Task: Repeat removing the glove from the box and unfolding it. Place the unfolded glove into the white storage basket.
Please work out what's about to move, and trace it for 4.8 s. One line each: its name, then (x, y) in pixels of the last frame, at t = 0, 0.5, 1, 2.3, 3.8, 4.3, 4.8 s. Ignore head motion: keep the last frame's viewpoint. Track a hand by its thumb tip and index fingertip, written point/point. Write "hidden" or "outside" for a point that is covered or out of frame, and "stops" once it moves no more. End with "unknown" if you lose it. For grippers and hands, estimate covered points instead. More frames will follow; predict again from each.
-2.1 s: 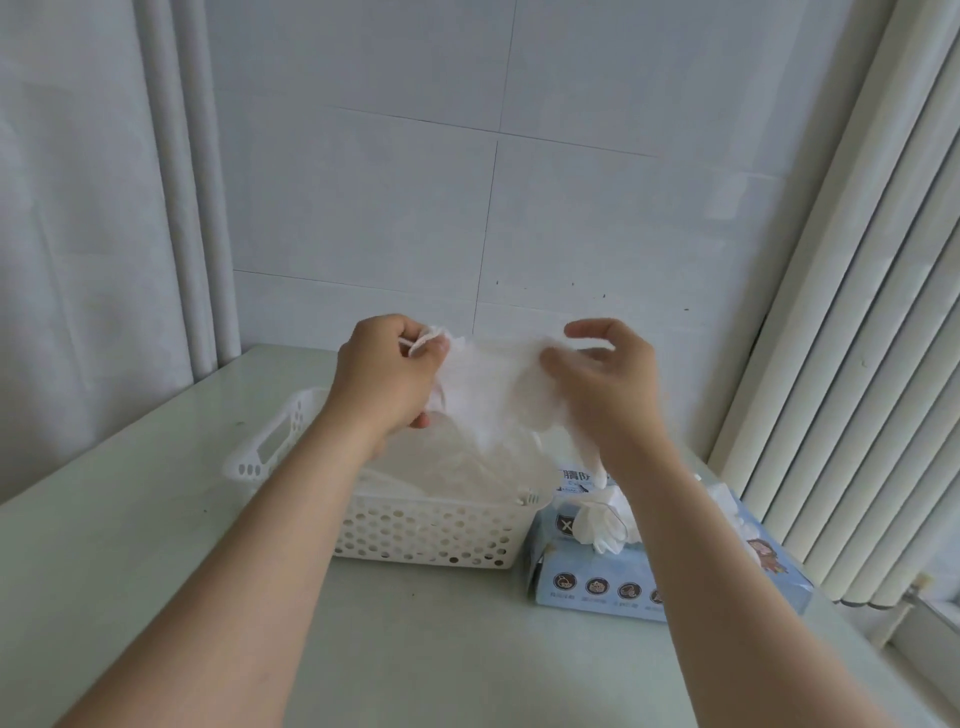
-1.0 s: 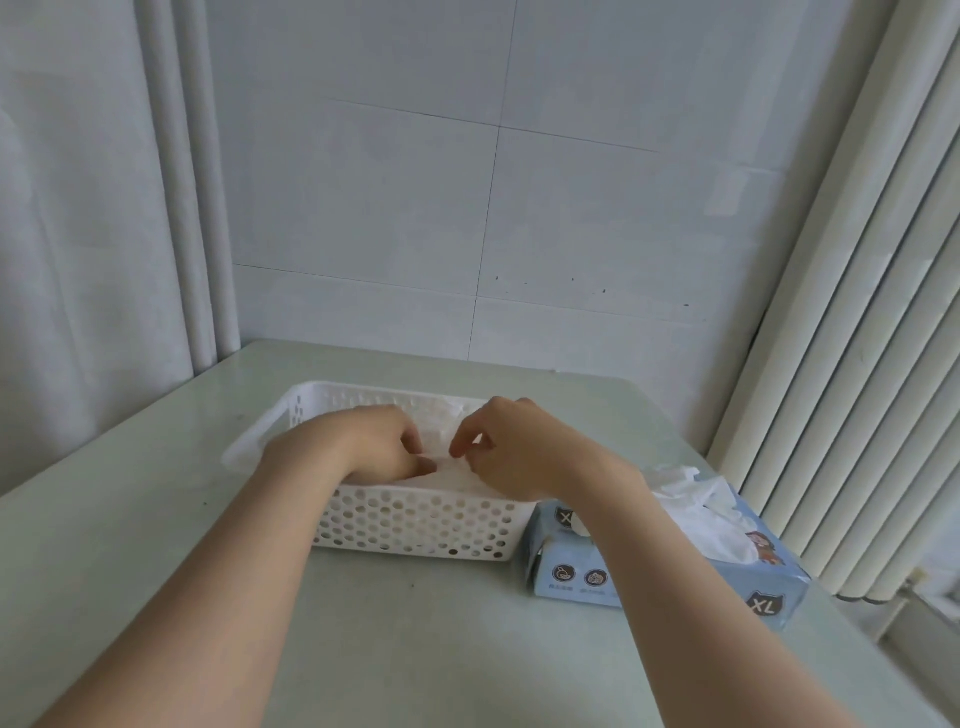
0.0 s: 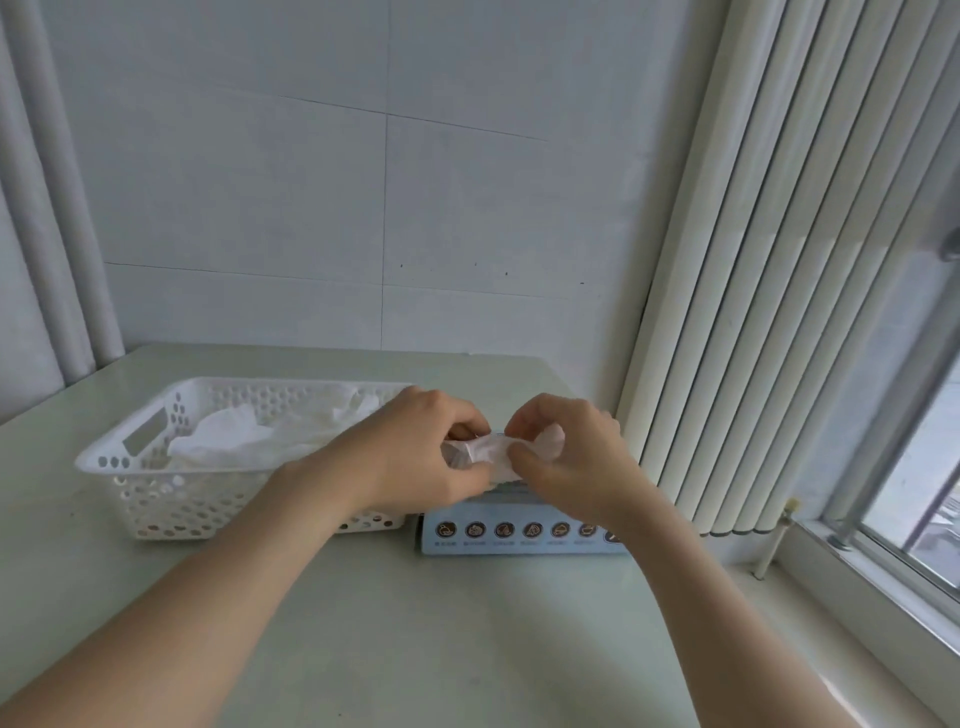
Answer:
white disposable glove: (502, 452) (493, 411) (462, 385) (445, 404) (335, 346) (261, 421) (247, 427)
left hand: (493, 469)/(496, 434) (478, 390)/(448, 427) (400, 333)/(429, 347) (440, 344)/(435, 377) (337, 299)/(339, 329) (216, 380)/(196, 398) (251, 407)/(247, 390)
right hand: (513, 447)/(505, 433) (516, 394)/(518, 382) (548, 449)/(533, 436) (495, 381)/(479, 392) (403, 338)/(424, 369) (381, 381)/(374, 368) (365, 429)/(339, 448)

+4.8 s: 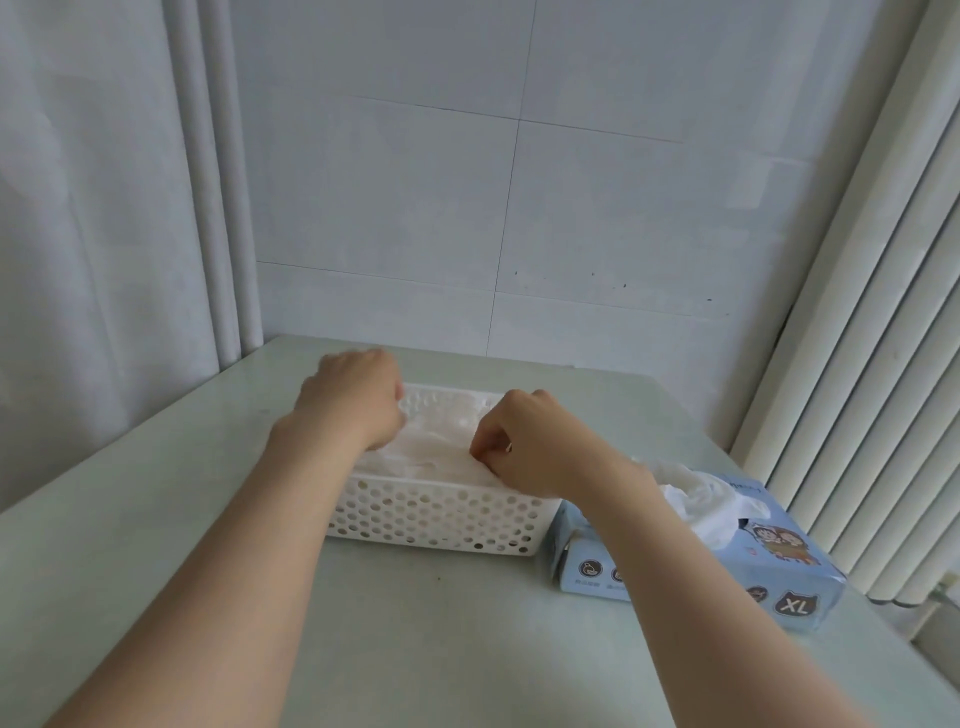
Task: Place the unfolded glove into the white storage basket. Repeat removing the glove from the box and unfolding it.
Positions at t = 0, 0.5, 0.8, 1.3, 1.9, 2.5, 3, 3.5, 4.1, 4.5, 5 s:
white disposable glove: (438, 447) (459, 458) (508, 473) (508, 473) (508, 473) hidden hidden hidden hidden hidden hidden
white disposable glove: (705, 504) (705, 504) (705, 504) (666, 511) (622, 434) (583, 406) (527, 387) (506, 384) (510, 398) (522, 358) (490, 420)
left hand: (392, 411)/(388, 393) (458, 462)/(409, 435) (484, 416)/(499, 412) (681, 545)/(652, 504) (600, 359)/(586, 417) (564, 322)/(580, 328) (530, 315)/(507, 276) (465, 292)/(472, 302) (492, 284)/(496, 301) (484, 262)/(470, 279) (426, 359)/(413, 370)
right hand: (501, 445)/(473, 462) (491, 461)/(471, 439) (559, 398)/(518, 400) (722, 441)/(682, 425) (648, 452)/(659, 410) (650, 398)/(632, 432) (571, 312)/(553, 323) (560, 280)/(537, 324) (519, 283)/(498, 312) (578, 344)/(584, 354) (531, 394)/(535, 404)

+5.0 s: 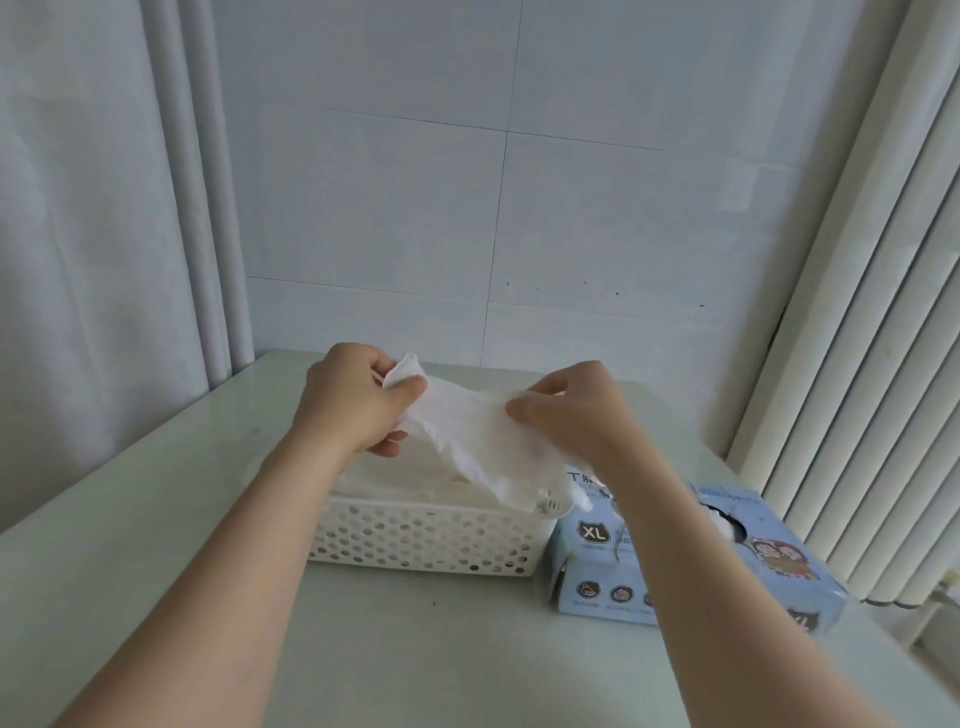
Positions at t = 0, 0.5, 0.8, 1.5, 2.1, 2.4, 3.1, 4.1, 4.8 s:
white disposable glove: (483, 438) (422, 461) (430, 470) (491, 520) stops
white disposable glove: hidden (683, 525) (683, 525) (683, 525) (753, 526) (781, 534) (747, 523) (672, 476) (648, 491)
left hand: (418, 377)/(404, 389) (353, 417)/(326, 406) (413, 443)/(407, 422) (598, 475)/(607, 475) (669, 548)/(627, 503) (670, 549)/(619, 520) (642, 467)/(643, 461) (538, 390)/(556, 408) (515, 370)/(537, 392)
right hand: (525, 410)/(530, 420) (506, 413)/(478, 401) (485, 470)/(467, 455) (660, 464)/(631, 447) (679, 482)/(663, 478) (679, 440)/(665, 437) (642, 450)/(632, 433) (624, 485)/(661, 490) (674, 515)/(661, 508)

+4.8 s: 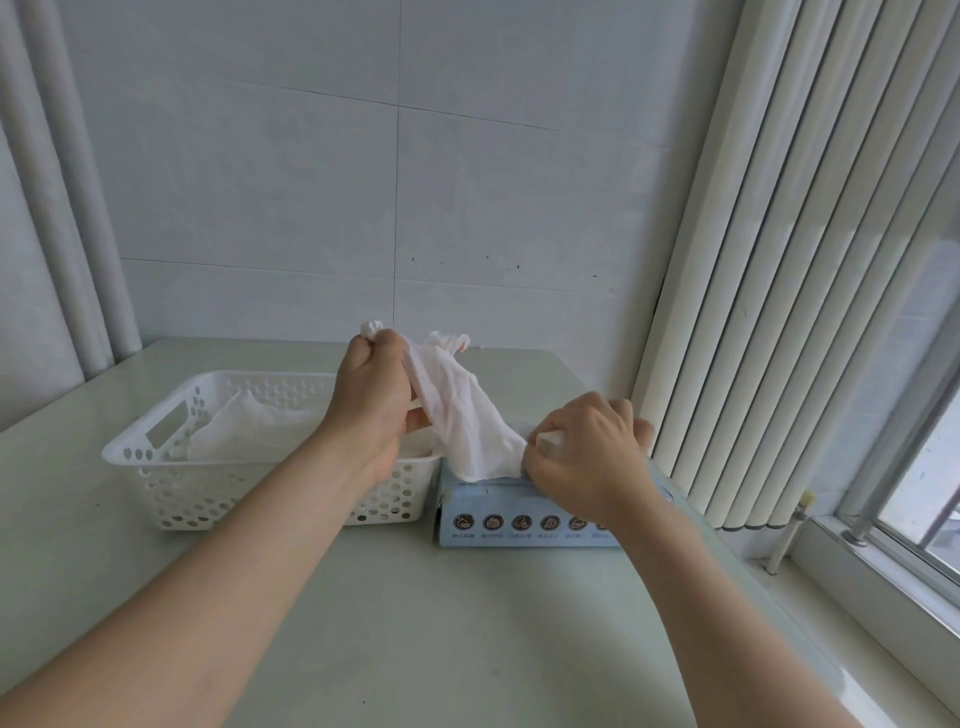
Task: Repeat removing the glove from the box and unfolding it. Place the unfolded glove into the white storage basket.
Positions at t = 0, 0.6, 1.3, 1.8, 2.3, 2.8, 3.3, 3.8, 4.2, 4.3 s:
white disposable glove: (462, 410) (490, 374) (488, 406) (493, 434) (449, 445) (405, 416) (304, 400) (283, 429) (319, 427) (332, 425)
left hand: (386, 329)/(409, 349) (446, 351)/(409, 325) (505, 351)/(496, 356) (500, 333)/(525, 375) (447, 307)/(460, 348) (357, 285)/(330, 344) (218, 340)/(213, 356) (311, 399)/(308, 401) (321, 444)/(317, 443) (319, 453)/(305, 445)
right hand: (541, 452)/(533, 448) (532, 355)/(542, 405) (488, 381)/(486, 395) (519, 359)/(511, 372) (491, 407)/(499, 432) (479, 370)/(470, 374) (379, 350)/(385, 356) (333, 436)/(315, 417) (338, 431)/(346, 430) (373, 426)/(369, 438)

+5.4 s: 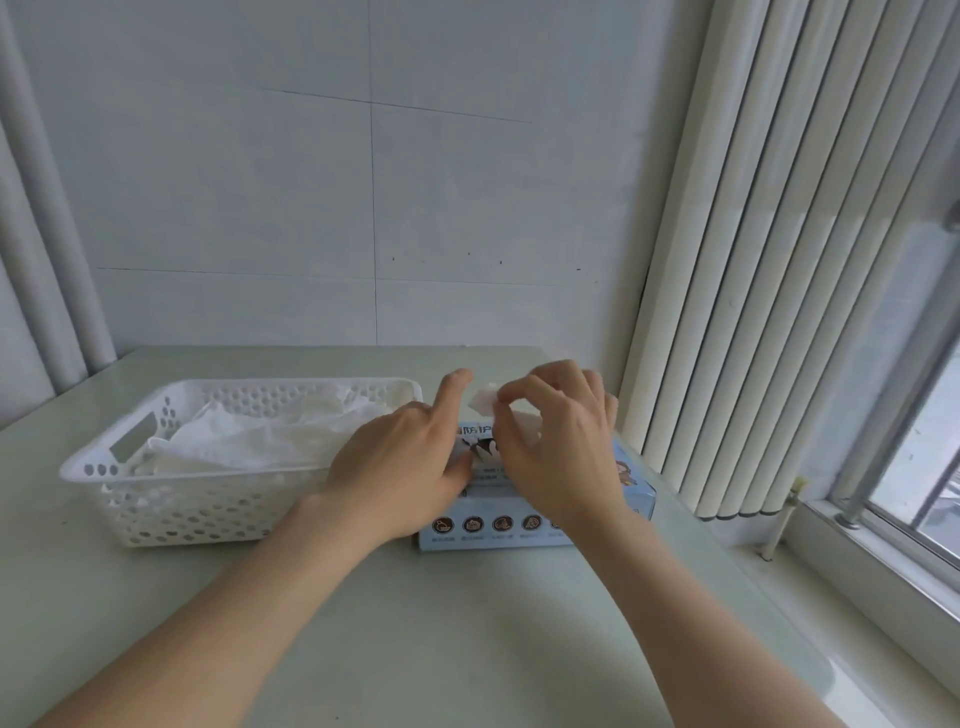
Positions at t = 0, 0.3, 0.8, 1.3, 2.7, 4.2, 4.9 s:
white disposable glove: (510, 414) (495, 422) (474, 408) (478, 408) (458, 399) (363, 328) (297, 421)
left hand: (475, 447)/(477, 372) (443, 402)/(444, 426) (420, 376)/(418, 404) (459, 393)/(417, 413) (454, 377)/(464, 386) (267, 223)/(279, 267) (180, 388)/(182, 390)
right hand: (502, 405)/(501, 402) (481, 422)/(486, 393) (502, 425)/(500, 415) (512, 413)/(505, 392) (468, 421)/(468, 386) (440, 316)/(444, 324) (352, 380)/(335, 368)

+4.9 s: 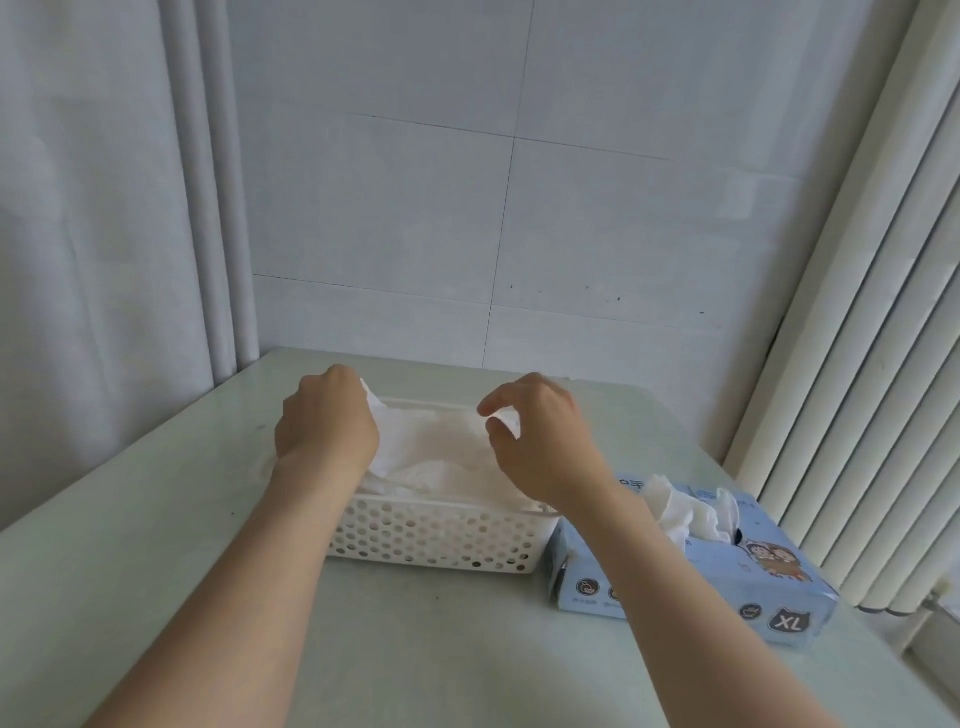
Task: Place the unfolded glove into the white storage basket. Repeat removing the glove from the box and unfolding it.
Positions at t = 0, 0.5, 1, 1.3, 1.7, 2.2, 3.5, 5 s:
white disposable glove: (435, 447) (449, 463) (415, 462) stops
white disposable glove: (684, 513) (684, 513) (684, 513) (684, 513) (699, 529) (670, 483) (683, 483) (667, 461)
left hand: (342, 404)/(343, 406) (445, 458)/(422, 444) (519, 428)/(538, 430) (666, 496)/(661, 485) (680, 561)/(681, 556) (624, 416)/(625, 429) (652, 444)/(638, 433) (584, 405)/(596, 420)
right hand: (498, 416)/(480, 402) (467, 455)/(467, 434) (580, 404)/(550, 393) (710, 460)/(659, 440) (729, 501)/(680, 472) (649, 485)/(644, 453) (693, 460)/(704, 427) (702, 409)/(669, 409)

